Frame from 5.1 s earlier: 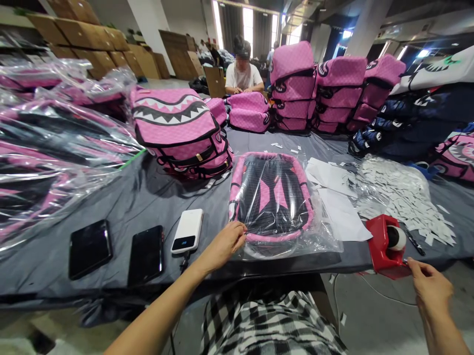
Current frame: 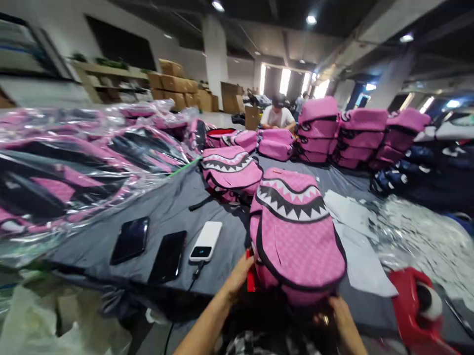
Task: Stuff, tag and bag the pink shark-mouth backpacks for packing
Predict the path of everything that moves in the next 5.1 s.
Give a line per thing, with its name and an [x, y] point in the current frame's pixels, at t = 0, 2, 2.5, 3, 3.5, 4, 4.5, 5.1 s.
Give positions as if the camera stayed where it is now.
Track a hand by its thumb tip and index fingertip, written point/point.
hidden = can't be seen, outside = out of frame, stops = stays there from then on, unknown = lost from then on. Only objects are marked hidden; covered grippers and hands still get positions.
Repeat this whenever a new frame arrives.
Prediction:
white tissue paper sheet: [364, 261] [363, 263] [378, 302] [343, 340] [300, 337] [300, 317] [319, 330] [329, 307]
left hand: [254, 253]/[258, 246] [309, 329]/[318, 321] outside/[352, 323] outside/[325, 354] [275, 289]/[270, 294] [291, 310]/[293, 310] [297, 315]/[298, 311] [294, 314]/[301, 312]
right hand: [326, 296]/[315, 297] [363, 271]/[364, 277] [369, 324]/[361, 329] outside/[321, 334] [320, 322]/[312, 313] [323, 306]/[310, 302] [333, 324]/[336, 315] [342, 292]/[346, 295]

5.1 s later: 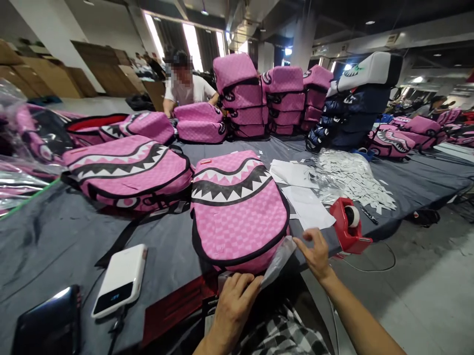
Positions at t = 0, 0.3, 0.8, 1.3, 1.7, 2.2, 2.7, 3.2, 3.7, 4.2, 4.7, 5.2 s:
pink shark-mouth backpack: [238, 209] [241, 212] [243, 210] [242, 209] [238, 198] [240, 192] [241, 197] [244, 200] [246, 208] [247, 207] stops
white tissue paper sheet: [277, 263] [270, 276] [271, 276] [269, 277] [262, 243] [265, 215] [254, 237] [259, 248] [269, 268] stops
left hand: [256, 284]/[263, 277] [255, 289]/[262, 282] [252, 285]/[255, 284] [256, 288]/[254, 284] [238, 260]/[242, 256] [227, 218]/[236, 220] [216, 235]/[232, 224] [225, 246]/[236, 242] [255, 281]/[256, 278] [255, 275]/[259, 275] [253, 276]/[254, 277] [251, 278]/[256, 282]
right hand: [294, 240]/[297, 240] [286, 262]/[277, 259] [286, 263]/[280, 260] [284, 260]/[282, 263] [283, 240]/[278, 230] [281, 211]/[284, 210] [280, 231]/[276, 232] [277, 239]/[275, 242] [289, 262]/[278, 257] [280, 250]/[279, 253] [280, 259]/[284, 255] [282, 251]/[286, 252]

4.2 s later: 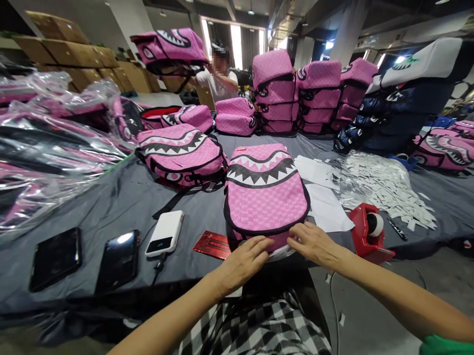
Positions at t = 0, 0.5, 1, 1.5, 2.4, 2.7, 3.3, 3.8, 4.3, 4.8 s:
white tissue paper sheet: [281, 253] [277, 255] [277, 253] [278, 249] [269, 257] [286, 251] [287, 248] [264, 254] [280, 252] [281, 249]
left hand: [265, 257]/[268, 258] [263, 257]/[263, 258] [261, 258]/[264, 263] [261, 253]/[268, 246] [245, 278]/[256, 276] [284, 255]/[279, 258] [280, 261]/[274, 266] [243, 250]/[253, 249] [254, 250]/[264, 248] [260, 246]/[263, 246]
right hand: [290, 241]/[289, 243] [289, 249]/[294, 246] [292, 242]/[296, 244] [290, 237]/[288, 240] [291, 249]/[301, 245] [300, 234]/[298, 240] [304, 232]/[302, 239] [282, 249]/[284, 252] [293, 249]/[291, 241] [296, 246]/[294, 241]

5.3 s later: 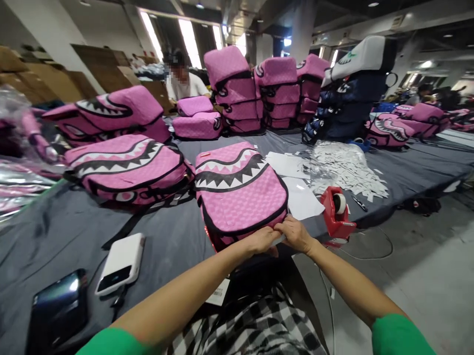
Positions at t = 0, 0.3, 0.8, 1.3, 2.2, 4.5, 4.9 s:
pink shark-mouth backpack: [241, 194] [238, 197] [235, 198] [237, 196] [242, 196] [232, 212] [224, 212]
white tissue paper sheet: [277, 240] [283, 232] [282, 232] [280, 235] [281, 233] [191, 269] [191, 269]
strip of clear tape: hidden hidden [347, 221] [331, 245] [276, 246] hidden hidden
right hand: [276, 241]/[272, 229] [293, 243]/[289, 230] [346, 215]/[346, 224] [333, 238]/[334, 248] [271, 245]/[272, 247] [196, 259]/[188, 252] [264, 218]/[273, 199]

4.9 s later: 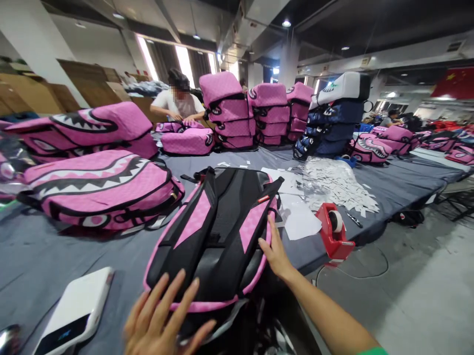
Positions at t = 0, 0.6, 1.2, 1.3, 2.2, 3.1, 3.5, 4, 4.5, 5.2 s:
pink shark-mouth backpack: [215, 237] [202, 226] stops
white tissue paper sheet: [300, 219] [295, 218] [294, 222] [279, 254] [284, 302] [257, 296] [234, 296] [225, 300] [219, 305] [218, 309]
left hand: [201, 318]/[198, 293] [191, 279]/[195, 250] [244, 274]/[248, 253] [278, 275]/[276, 242] [275, 289]/[288, 294] [242, 290]/[247, 288] [238, 306]/[238, 298] [223, 286]/[226, 280] [225, 278]/[224, 275] [223, 282]/[225, 280]
right hand: [260, 240]/[268, 218] [300, 225]/[301, 228] [291, 212]/[293, 218] [278, 242]/[282, 248] [286, 275]/[288, 275] [236, 276]/[251, 280] [230, 281]/[237, 277] [231, 277]/[238, 274] [222, 272]/[231, 276] [228, 297]/[220, 298]

